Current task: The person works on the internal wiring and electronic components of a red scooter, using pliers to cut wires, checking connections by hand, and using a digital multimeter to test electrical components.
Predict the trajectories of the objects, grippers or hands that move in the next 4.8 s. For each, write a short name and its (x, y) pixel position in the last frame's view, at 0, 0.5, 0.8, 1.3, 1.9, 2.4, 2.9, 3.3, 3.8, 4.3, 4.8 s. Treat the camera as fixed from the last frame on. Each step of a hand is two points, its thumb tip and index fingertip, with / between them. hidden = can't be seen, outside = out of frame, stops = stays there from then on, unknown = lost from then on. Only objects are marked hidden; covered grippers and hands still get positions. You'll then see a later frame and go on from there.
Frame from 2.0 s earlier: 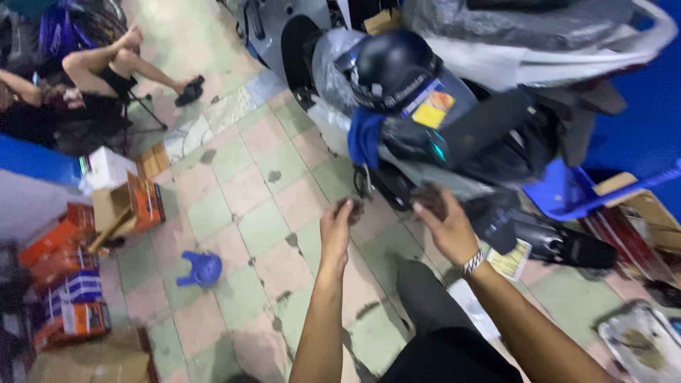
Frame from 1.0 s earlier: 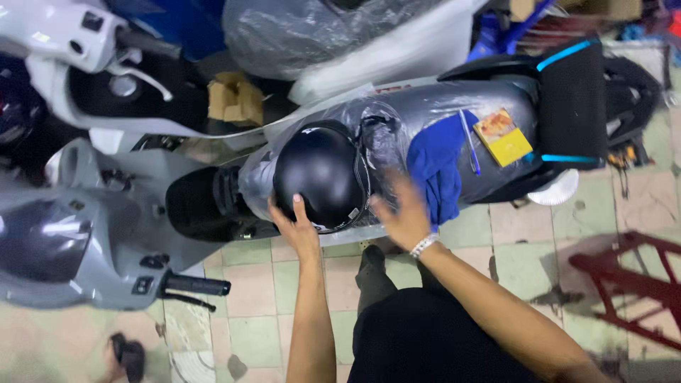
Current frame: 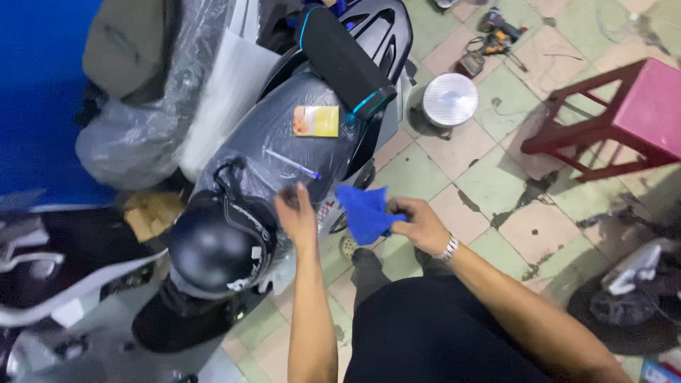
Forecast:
blue cloth: (365, 213) (498, 217) (635, 202) outside outside outside outside outside outside outside outside
left hand: (301, 183)/(291, 186) (523, 194)/(520, 194) outside outside outside outside outside outside outside outside outside
right hand: (392, 226)/(389, 222) (570, 215)/(568, 204) outside outside outside outside outside outside outside outside outside

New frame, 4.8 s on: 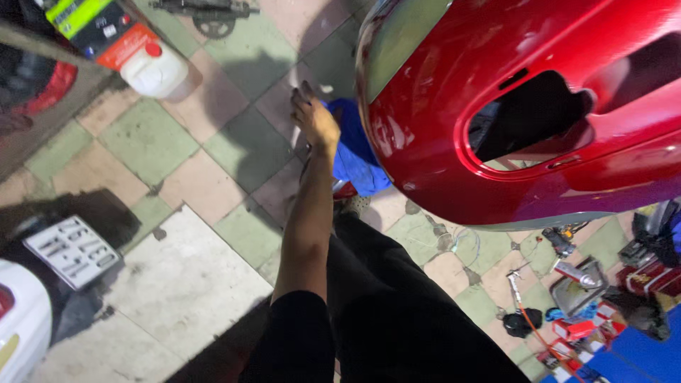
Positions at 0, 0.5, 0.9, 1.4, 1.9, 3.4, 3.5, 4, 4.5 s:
blue cloth: (356, 149) (342, 130) (363, 150) (350, 142) (362, 152) stops
red scooter front panel: (527, 117) (488, 104) (490, 99) (489, 105) (533, 109) (433, 168) (434, 166) (414, 193) (422, 174)
left hand: (332, 114)/(320, 98) (392, 158)/(388, 133) (359, 113)/(350, 89) (347, 156)/(344, 164) (300, 124)/(304, 116) (312, 102)/(326, 112) (318, 97)/(331, 107) (302, 103)/(315, 113) (311, 98)/(324, 108)
right hand: (584, 139)/(551, 146) (586, 135)/(557, 140) (594, 132)/(567, 137) (599, 146)/(574, 146) (666, 183)/(618, 171) (491, 263)/(474, 254) (492, 261)/(473, 254) (476, 301)/(452, 295) (465, 273)/(452, 276)

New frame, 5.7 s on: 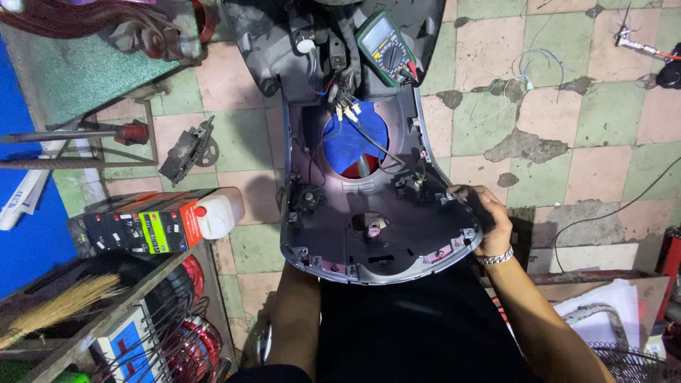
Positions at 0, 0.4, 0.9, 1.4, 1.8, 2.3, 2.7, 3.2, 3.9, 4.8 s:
red scooter front panel: (375, 207) (377, 206) (369, 184) (393, 172) (397, 169) (414, 160) stops
left hand: (300, 184)/(314, 177) (287, 190)/(302, 183) (278, 174)/(293, 170) (292, 168)/(303, 165) (283, 172)/(294, 169) (504, 143)/(478, 126) (613, 50)/(586, 34) outside outside outside
right hand: (486, 197)/(462, 197) (482, 191)/(469, 183) (462, 151)/(455, 153) (471, 141)/(465, 130) (484, 126)/(467, 136) (485, 102)/(475, 103) outside outside outside outside

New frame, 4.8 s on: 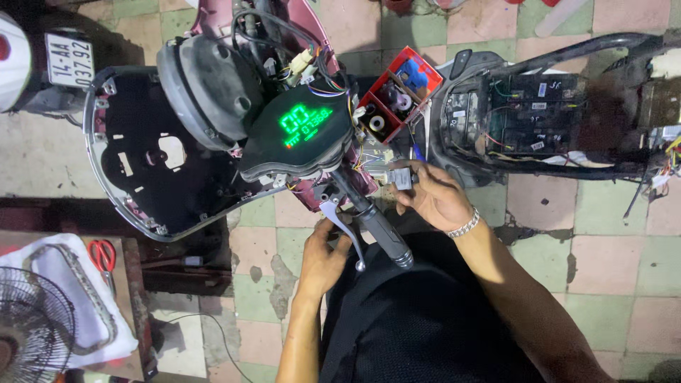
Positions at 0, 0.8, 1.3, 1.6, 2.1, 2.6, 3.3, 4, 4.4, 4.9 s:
green digital multimeter: (269, 147) (269, 147) (269, 147) (269, 147) (269, 147) (269, 147) (269, 147) (269, 147) (278, 145) (291, 145)
red test probe with lead: hidden hidden hidden hidden hidden hidden hidden (282, 173) (240, 173) (151, 171)
left hand: (349, 235)/(347, 220) (350, 235)/(344, 223) (350, 235)/(343, 218) (350, 235)/(345, 218) (347, 234)/(342, 217) (350, 233)/(337, 214) (338, 235)/(326, 223) (282, 171)/(292, 170) (287, 169)/(287, 175) (196, 176)/(205, 172)
right hand: (422, 171)/(392, 168) (425, 168)/(394, 167) (428, 172)/(395, 168) (428, 170)/(395, 167) (424, 166)/(398, 169) (431, 165)/(401, 166) (433, 168)/(409, 165) (271, 243)/(270, 232) (245, 188)/(241, 154) (259, 192)/(254, 163)

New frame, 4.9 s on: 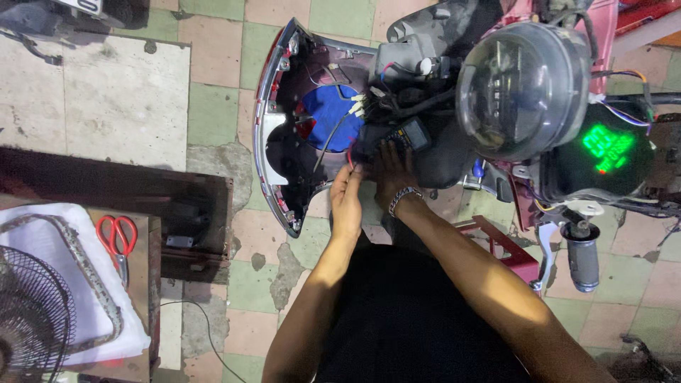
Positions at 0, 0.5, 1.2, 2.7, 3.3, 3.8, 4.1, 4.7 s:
green digital multimeter: (405, 139) (380, 134) (399, 140) stops
red test probe with lead: (351, 159) (365, 198) (365, 160) (369, 130) (366, 137) (364, 146) stops
black test probe with lead: hidden (397, 206) (376, 187) (373, 144) (375, 142) (375, 141) (377, 143) (374, 137)
left hand: (358, 167)/(366, 162) (398, 235)/(393, 242) (375, 166)/(378, 178) (372, 114)/(367, 120) (372, 111)/(367, 118) (373, 118)/(375, 115) (372, 125)/(375, 114) (371, 125)/(374, 114)
right hand: (381, 188)/(376, 155) (388, 123)/(363, 141) (384, 198)/(389, 196) (367, 133)/(361, 138) (367, 135)/(361, 139) (368, 133)/(363, 137) (373, 132)/(364, 138) (369, 137)/(360, 144)

